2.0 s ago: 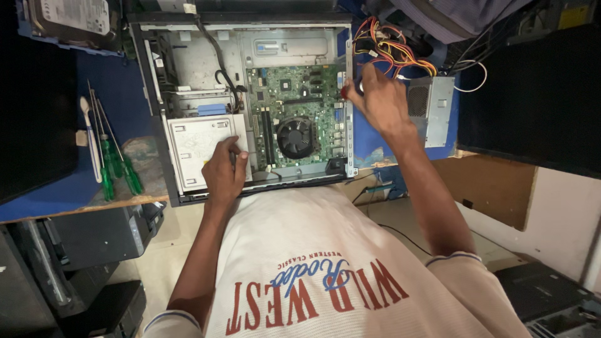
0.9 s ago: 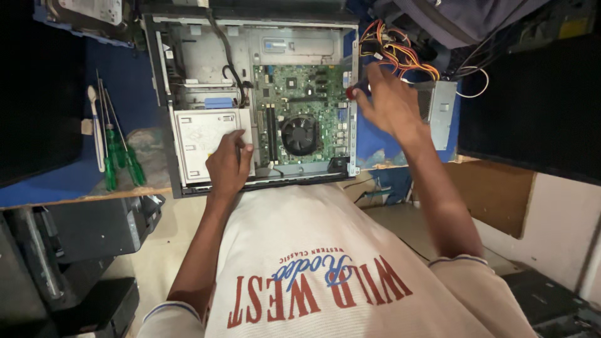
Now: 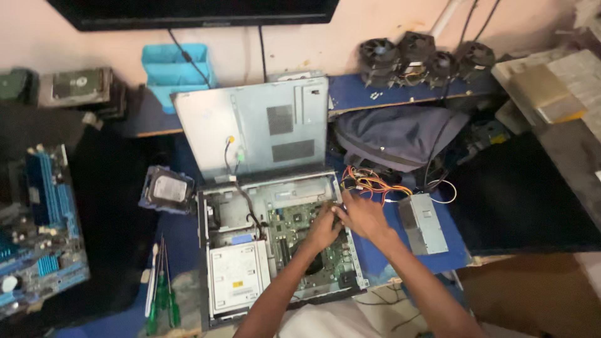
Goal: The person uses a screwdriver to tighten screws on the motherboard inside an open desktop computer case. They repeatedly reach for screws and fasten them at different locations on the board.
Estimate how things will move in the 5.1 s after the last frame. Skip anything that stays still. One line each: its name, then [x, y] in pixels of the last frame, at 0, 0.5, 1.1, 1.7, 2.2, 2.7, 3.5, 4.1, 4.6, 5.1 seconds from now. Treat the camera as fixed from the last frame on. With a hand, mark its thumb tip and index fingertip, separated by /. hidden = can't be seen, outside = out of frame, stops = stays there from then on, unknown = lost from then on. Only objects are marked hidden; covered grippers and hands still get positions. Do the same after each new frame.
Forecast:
right hand: [335, 209]/[345, 194] [333, 209]/[346, 199] [337, 212]/[343, 201] [333, 207]/[345, 204] [340, 217]/[341, 201] [342, 216]/[341, 202] [343, 220]/[340, 202] [342, 219]/[340, 205] [336, 214]/[347, 204] [335, 215]/[349, 207]

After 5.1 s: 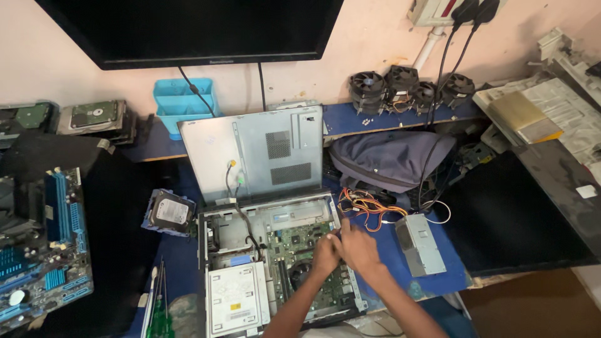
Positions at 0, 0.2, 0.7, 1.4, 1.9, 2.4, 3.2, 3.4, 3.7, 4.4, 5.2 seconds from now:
right hand: [334, 237]/[347, 229] [336, 239]/[342, 227] [333, 234]/[347, 229] [334, 237]/[343, 228] [333, 238]/[344, 225] [344, 248]/[340, 229] [338, 247]/[340, 226] [335, 238]/[349, 227] [340, 243]/[342, 230] [339, 243]/[340, 229] [342, 249]/[336, 228]

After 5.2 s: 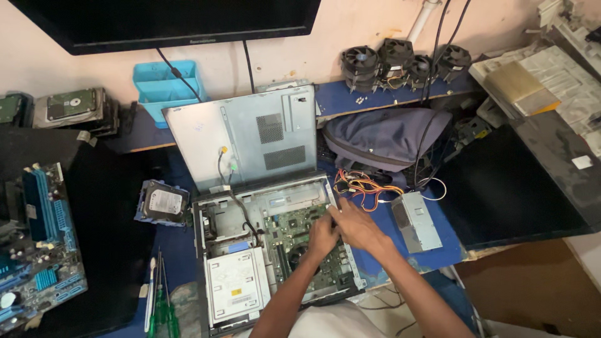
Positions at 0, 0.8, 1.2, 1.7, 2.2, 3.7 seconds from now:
left hand: [338, 226]/[336, 216] [339, 225]/[337, 215] [340, 226]/[337, 217] [340, 227]/[337, 219] [339, 227]/[338, 214] [281, 223]/[283, 216]
right hand: [339, 230]/[332, 210] [334, 224]/[339, 206] [340, 228]/[336, 211] [337, 226]/[337, 212] [333, 222]/[343, 208] [325, 226]/[322, 220]

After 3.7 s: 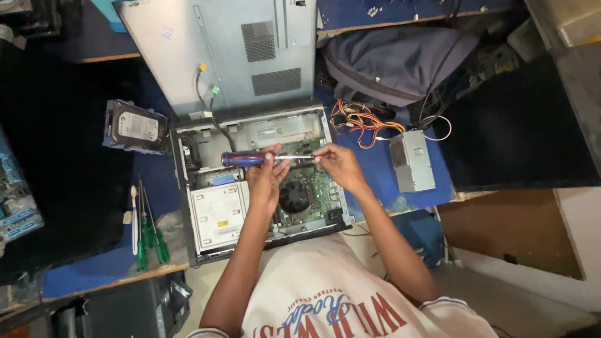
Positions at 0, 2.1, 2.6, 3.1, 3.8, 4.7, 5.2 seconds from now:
blue and red handled screwdriver: [258, 159] [210, 227] [205, 228] [208, 225] [211, 231] [216, 250] [220, 257]
left hand: [270, 155]/[272, 148] [225, 217]/[225, 210] [216, 220]/[215, 210] [220, 218]/[218, 208] [225, 223]/[221, 212] [233, 242]/[225, 232] [236, 250]/[229, 241]

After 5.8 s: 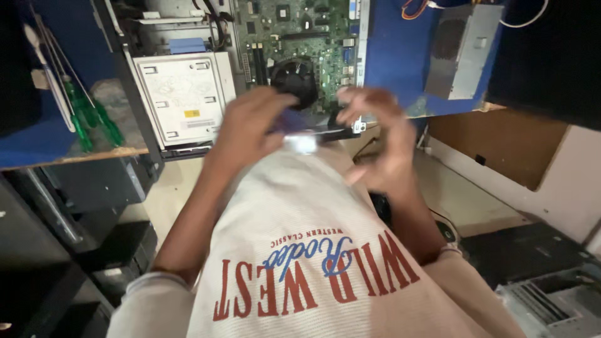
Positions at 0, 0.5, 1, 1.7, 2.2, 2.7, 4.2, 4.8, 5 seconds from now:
blue and red handled screwdriver: [293, 127] [439, 157] [383, 134] [385, 126] [393, 127] [390, 128] [395, 122] [388, 128] [390, 122]
left hand: [290, 125]/[291, 102] [292, 121]/[284, 115] [229, 113]/[225, 102] [250, 116]/[243, 106] [257, 119]/[251, 109] stops
right hand: [349, 157]/[359, 109] [444, 158]/[473, 157] [380, 137]/[406, 130] [382, 126]/[403, 122] [390, 125]/[413, 123] [388, 127]/[408, 124] [395, 119]/[416, 120] [388, 130]/[401, 121] [389, 125]/[403, 116]

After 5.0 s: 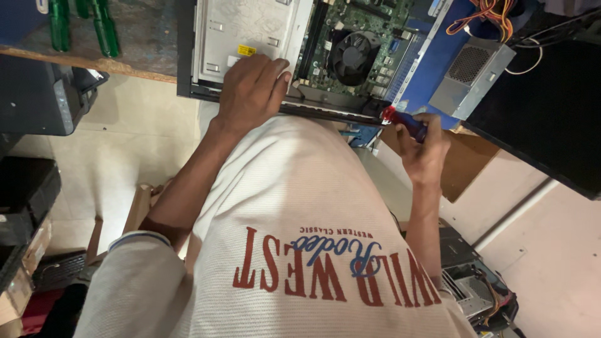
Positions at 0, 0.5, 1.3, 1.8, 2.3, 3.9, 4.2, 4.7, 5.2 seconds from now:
blue and red handled screwdriver: [402, 121] [402, 121] [400, 124] [398, 123] [396, 120] hidden [352, 88] [354, 92] [357, 97]
left hand: [285, 75]/[284, 65] [285, 74]/[284, 65] [285, 73]/[284, 64] [286, 73]/[285, 64] [340, 103]/[350, 91] [352, 98]/[361, 88] [355, 100]/[361, 92] [347, 97]/[363, 89] [346, 102]/[367, 91]
right hand: [399, 124]/[417, 120] [400, 125]/[417, 118] [397, 128]/[412, 123] [397, 125]/[411, 121] [393, 123]/[403, 115] [338, 72]/[361, 57] [341, 78]/[366, 65] [352, 97]/[368, 85] [352, 100]/[368, 97]

